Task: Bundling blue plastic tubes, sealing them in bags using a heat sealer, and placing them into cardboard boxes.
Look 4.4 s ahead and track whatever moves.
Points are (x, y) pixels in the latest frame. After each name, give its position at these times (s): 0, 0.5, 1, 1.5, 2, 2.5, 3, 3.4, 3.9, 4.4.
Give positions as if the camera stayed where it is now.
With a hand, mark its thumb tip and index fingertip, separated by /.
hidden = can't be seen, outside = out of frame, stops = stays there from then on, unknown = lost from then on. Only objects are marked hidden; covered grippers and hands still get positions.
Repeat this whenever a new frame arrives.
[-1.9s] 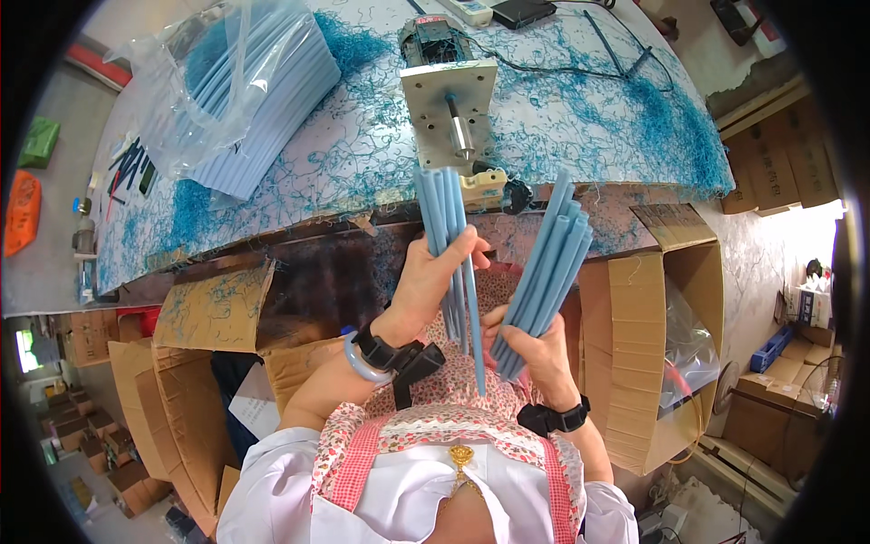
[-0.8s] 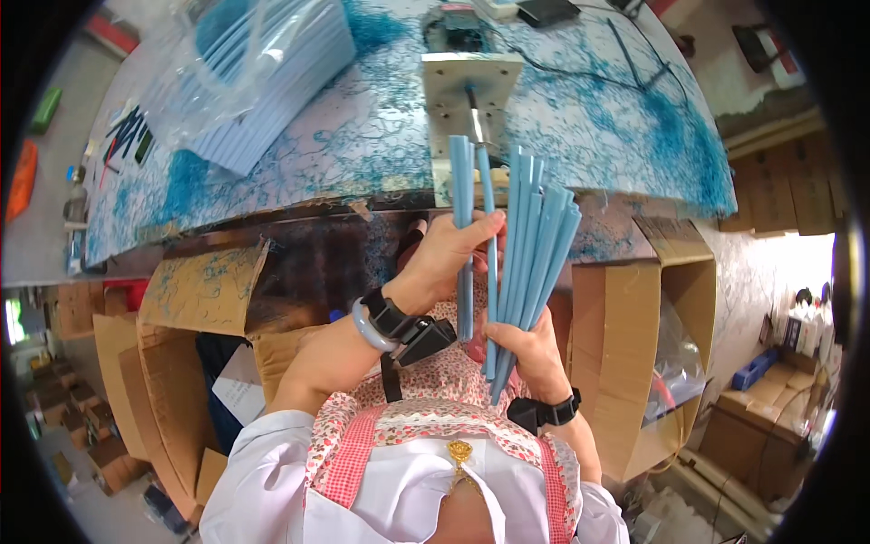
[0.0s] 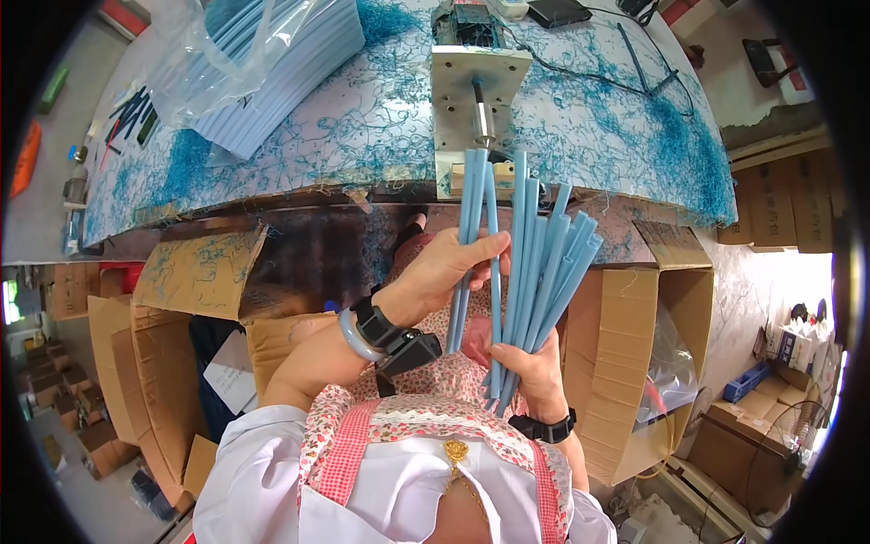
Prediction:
bundle of light blue plastic tubes: (540, 283) (508, 279) (536, 278) (541, 280) (509, 361) (512, 329) (445, 255) (433, 310) (420, 278) (447, 261)
left hand: (505, 229)/(505, 248) (506, 216)/(516, 243) (501, 214)/(512, 237) (501, 231)/(516, 247) (488, 255)/(490, 232) (499, 378)/(518, 341) (476, 243)/(471, 215) (452, 293)/(456, 270) (453, 269)/(450, 245) (478, 244)/(474, 230)
right hand: (492, 341)/(500, 309) (474, 337)/(485, 308) (487, 342)/(495, 311) (493, 346)/(504, 307) (535, 379)/(538, 346) (562, 277)/(558, 223) (472, 288)/(477, 272) (494, 276)/(473, 266) (495, 271)/(474, 265) (486, 289)/(478, 274)

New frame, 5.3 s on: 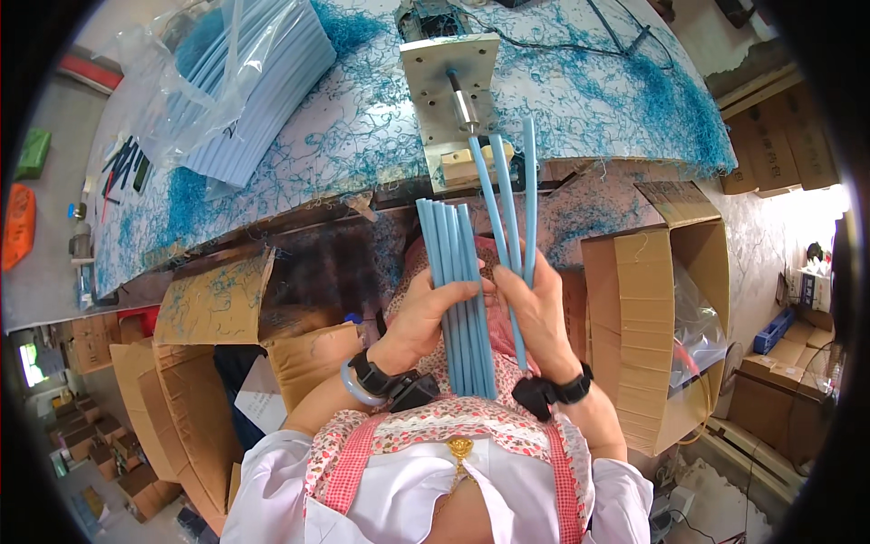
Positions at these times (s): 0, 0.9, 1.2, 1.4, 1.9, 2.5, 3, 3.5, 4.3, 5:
bundle of light blue plastic tubes: (458, 299) (452, 264) (459, 237) (463, 293) (439, 261) (442, 252) (446, 251) (502, 240) (505, 253) (519, 233)
left hand: (480, 281)/(480, 265) (481, 237)/(476, 223) (489, 215)/(484, 203) (485, 261)/(485, 249) (466, 244)/(465, 226) (471, 224)/(475, 215) (477, 232)/(478, 218) (493, 206)/(497, 195) (494, 211)/(496, 213) (489, 201)/(493, 210)
right hand: (498, 266)/(498, 237) (493, 271)/(496, 246) (494, 289)/(497, 252) (493, 267)/(500, 228) (495, 262)/(494, 231) (494, 261)/(494, 237) (503, 269)/(503, 239) (499, 284)/(501, 243) (495, 308)/(494, 272) (497, 285)/(494, 260)

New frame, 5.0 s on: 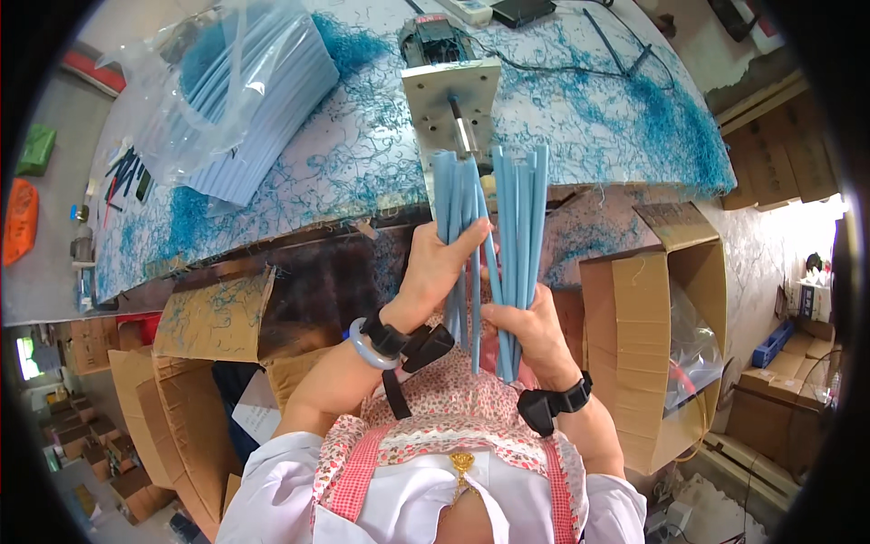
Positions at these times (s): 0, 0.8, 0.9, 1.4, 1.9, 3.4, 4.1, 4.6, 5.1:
bundle of light blue plastic tubes: (514, 258) (532, 270) (499, 284) (526, 277) (531, 274) (458, 261) (549, 301) (541, 286) (548, 303)
left hand: (484, 227)/(488, 236) (482, 222)/(490, 234) (489, 231)/(495, 243) (489, 213)/(497, 232) (493, 214)/(501, 234) (111, 487)/(118, 474) (502, 216)/(512, 245) (487, 216)/(500, 236) (494, 242)/(515, 253)
right hand: (492, 310)/(490, 284) (487, 324)/(487, 291) (486, 338)/(488, 304) (486, 323)/(486, 295) (499, 323)/(494, 300) (458, 342)/(441, 293) (508, 354)/(502, 339) (501, 341)/(497, 331) (506, 367)/(511, 333)

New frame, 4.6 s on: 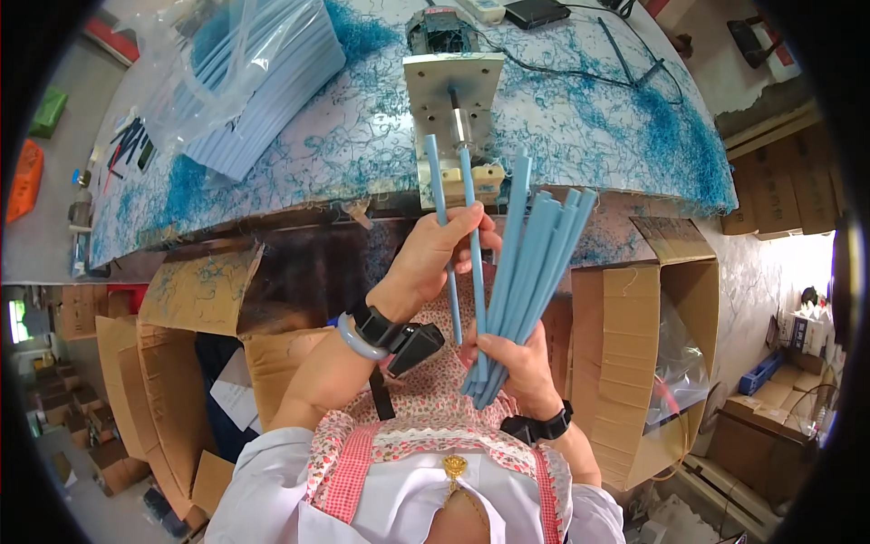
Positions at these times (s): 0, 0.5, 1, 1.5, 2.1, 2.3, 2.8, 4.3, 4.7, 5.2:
bundle of light blue plastic tubes: (525, 290) (531, 308) (518, 297) (510, 320) (629, 287) (646, 279) (681, 321) (755, 155) (758, 166) (752, 152)
orange air blow gun with metal nozzle: (666, 396) (666, 396) (666, 396) (666, 396) (666, 396) (661, 394) (636, 383) (724, 419) (748, 426) (751, 419)
left hand: (475, 214)/(487, 236) (480, 241)/(501, 254) (483, 237)/(498, 241) (537, 349)/(538, 294) (641, 303)/(635, 283) (664, 286)/(654, 262) (696, 314)/(682, 297) (759, 116)/(758, 123) (766, 127)/(764, 133) (757, 114)/(757, 123)
right hand: (479, 342)/(477, 332) (482, 370)/(491, 336) (485, 359)/(487, 322) (527, 366)/(523, 327) (697, 347)/(698, 339) (672, 405)/(671, 401) (643, 397)/(642, 395) (740, 427)/(747, 412) (757, 434)/(764, 418) (755, 427)/(762, 413)

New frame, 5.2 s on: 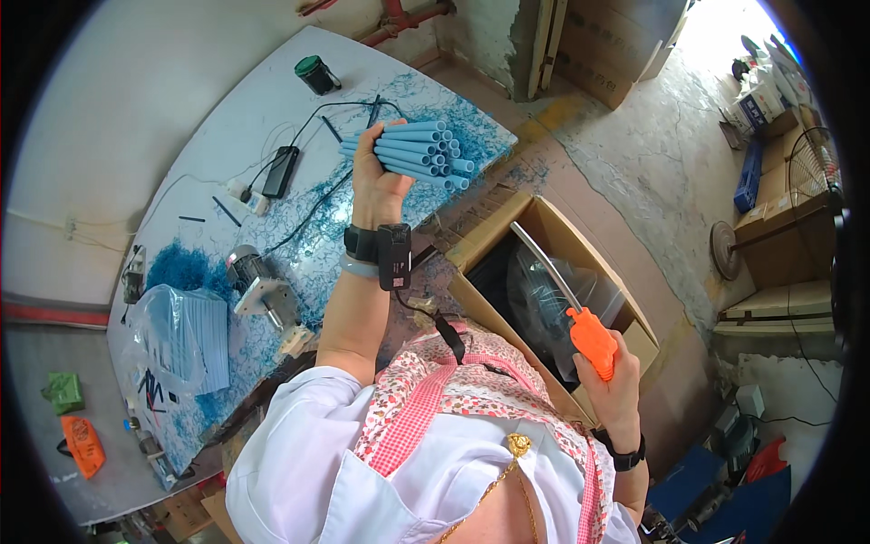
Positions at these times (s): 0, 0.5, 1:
bundle of light blue plastic tubes: (408, 151) (421, 138) (413, 182)
orange air blow gun with metal nozzle: (593, 341) (600, 352) (613, 347)
left hand: (381, 123)/(394, 121) (418, 162)/(414, 124) (415, 176)/(452, 164)
right hand: (580, 357)/(590, 335) (585, 369)/(590, 350) (582, 382)/(585, 363)

